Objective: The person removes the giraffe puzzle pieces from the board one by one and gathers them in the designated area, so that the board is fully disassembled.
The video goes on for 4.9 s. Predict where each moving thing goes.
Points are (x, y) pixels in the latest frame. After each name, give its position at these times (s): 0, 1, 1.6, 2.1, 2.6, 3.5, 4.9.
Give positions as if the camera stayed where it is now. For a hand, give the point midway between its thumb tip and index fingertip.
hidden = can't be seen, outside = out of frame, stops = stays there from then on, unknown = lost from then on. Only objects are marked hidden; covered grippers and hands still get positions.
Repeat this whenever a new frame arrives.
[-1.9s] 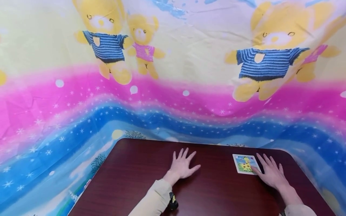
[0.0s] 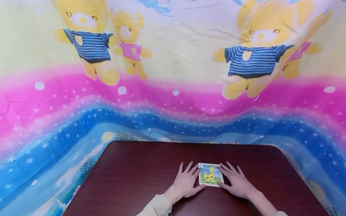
giraffe puzzle board: (211, 175) (177, 176) (164, 174) (162, 171) stops
left hand: (205, 178) (172, 179) unknown
right hand: (218, 176) (186, 177) (172, 176) (172, 166) (170, 165) (162, 167) (161, 165)

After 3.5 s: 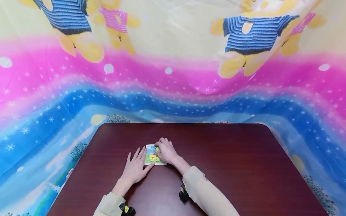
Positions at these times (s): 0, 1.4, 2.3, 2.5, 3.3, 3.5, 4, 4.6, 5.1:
light blue corner puzzle piece: (151, 149) (151, 149) (154, 147) (154, 148) (159, 142) (166, 139) (184, 137) (193, 139) (192, 139)
right hand: (156, 150) (154, 148) (153, 149) (152, 150) (159, 144) (168, 141) (186, 138) (195, 141) (194, 140)

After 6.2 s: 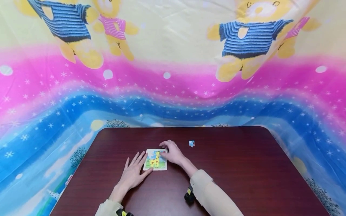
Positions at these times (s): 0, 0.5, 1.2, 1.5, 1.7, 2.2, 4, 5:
blue and yellow puzzle piece: (157, 153) (157, 153) (158, 153) (159, 153) (158, 153) (159, 153) (211, 141) (209, 143)
right hand: (161, 151) (156, 155) (155, 154) (157, 154) (157, 154) (157, 154) (211, 141) (211, 141)

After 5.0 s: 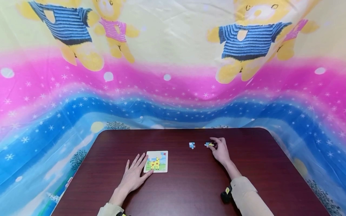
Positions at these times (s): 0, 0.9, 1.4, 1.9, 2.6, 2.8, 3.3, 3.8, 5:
right hand: (211, 143) (176, 150) (164, 155) stops

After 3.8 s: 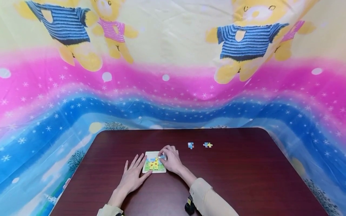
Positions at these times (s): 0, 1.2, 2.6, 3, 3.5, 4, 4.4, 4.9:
blue puzzle piece with red spot: (162, 156) (163, 156) (213, 143) (225, 143) (222, 145) stops
right hand: (161, 159) (162, 157) (214, 143) (227, 142) (225, 145) (226, 145) (226, 144) (224, 142)

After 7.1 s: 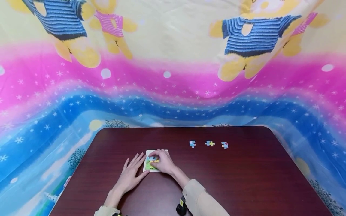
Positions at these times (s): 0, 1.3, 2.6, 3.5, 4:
blue and green puzzle piece: (152, 160) (152, 159) (194, 155) (194, 160) (192, 159)
right hand: (151, 161) (152, 160) (195, 156) (196, 161) (184, 156)

